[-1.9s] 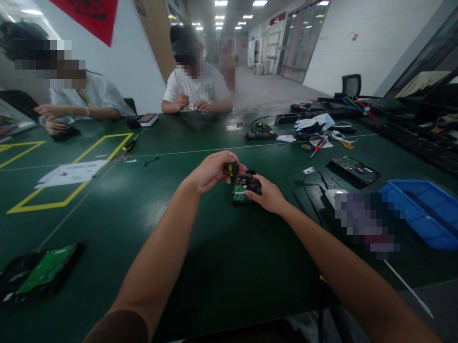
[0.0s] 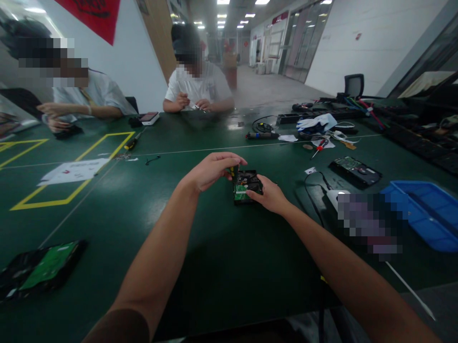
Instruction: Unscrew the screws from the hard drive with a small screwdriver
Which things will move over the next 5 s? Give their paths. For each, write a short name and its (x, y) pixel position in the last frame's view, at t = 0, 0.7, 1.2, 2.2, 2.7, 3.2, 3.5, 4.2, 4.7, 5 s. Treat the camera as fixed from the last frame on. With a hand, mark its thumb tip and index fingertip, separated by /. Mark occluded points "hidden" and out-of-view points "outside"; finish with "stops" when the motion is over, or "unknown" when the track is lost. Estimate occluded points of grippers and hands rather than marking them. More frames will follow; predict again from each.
left hand: (242, 161)/(246, 165) (239, 161)/(244, 165) (239, 159)/(244, 162) (239, 160)/(244, 168) (238, 159)/(245, 166) (238, 160)/(244, 167) (239, 161)/(245, 166) (236, 155)/(242, 161) (237, 150)/(243, 159) (242, 156)/(247, 162)

